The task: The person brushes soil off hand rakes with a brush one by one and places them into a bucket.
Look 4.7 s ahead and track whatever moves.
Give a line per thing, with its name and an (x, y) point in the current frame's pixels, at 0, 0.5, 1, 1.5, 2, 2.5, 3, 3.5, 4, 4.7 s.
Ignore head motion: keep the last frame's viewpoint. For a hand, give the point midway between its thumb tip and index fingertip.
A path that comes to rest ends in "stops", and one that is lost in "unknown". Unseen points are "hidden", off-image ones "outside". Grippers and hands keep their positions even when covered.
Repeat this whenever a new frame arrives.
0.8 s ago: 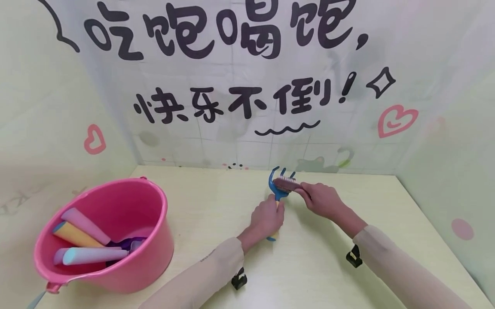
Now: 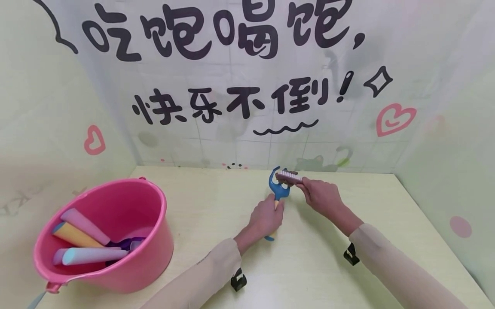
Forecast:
blue hand rake with yellow handle: (276, 201) (276, 199) (272, 201) (264, 201) (244, 202) (222, 203) (206, 205) (184, 201) (136, 211) (99, 223)
small scrub brush: (297, 181) (298, 177) (303, 174) (307, 175) (313, 178) (323, 179) (335, 185) (343, 189) (347, 190) (347, 191)
left hand: (274, 203) (274, 200) (270, 204) (263, 206) (245, 207) (223, 211) (208, 211) (190, 207) (138, 220) (107, 232)
right hand: (294, 188) (294, 186) (298, 183) (302, 185) (308, 187) (317, 190) (329, 194) (339, 198) stops

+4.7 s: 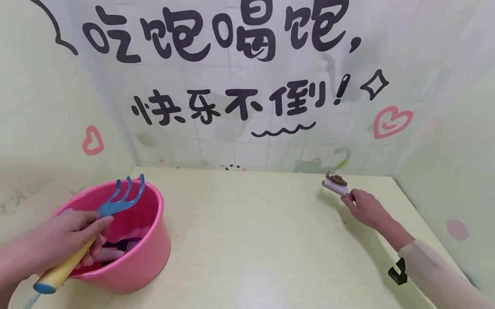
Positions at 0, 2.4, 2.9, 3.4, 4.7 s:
blue hand rake with yellow handle: (97, 222) (102, 232) (113, 238) (116, 251) (116, 252)
small scrub brush: (343, 192) (338, 198) (338, 199) (342, 201) (352, 218)
left hand: (104, 231) (106, 239) (116, 240) (116, 243) (235, 257)
right hand: (339, 201) (333, 207) (334, 209) (337, 210) (350, 224)

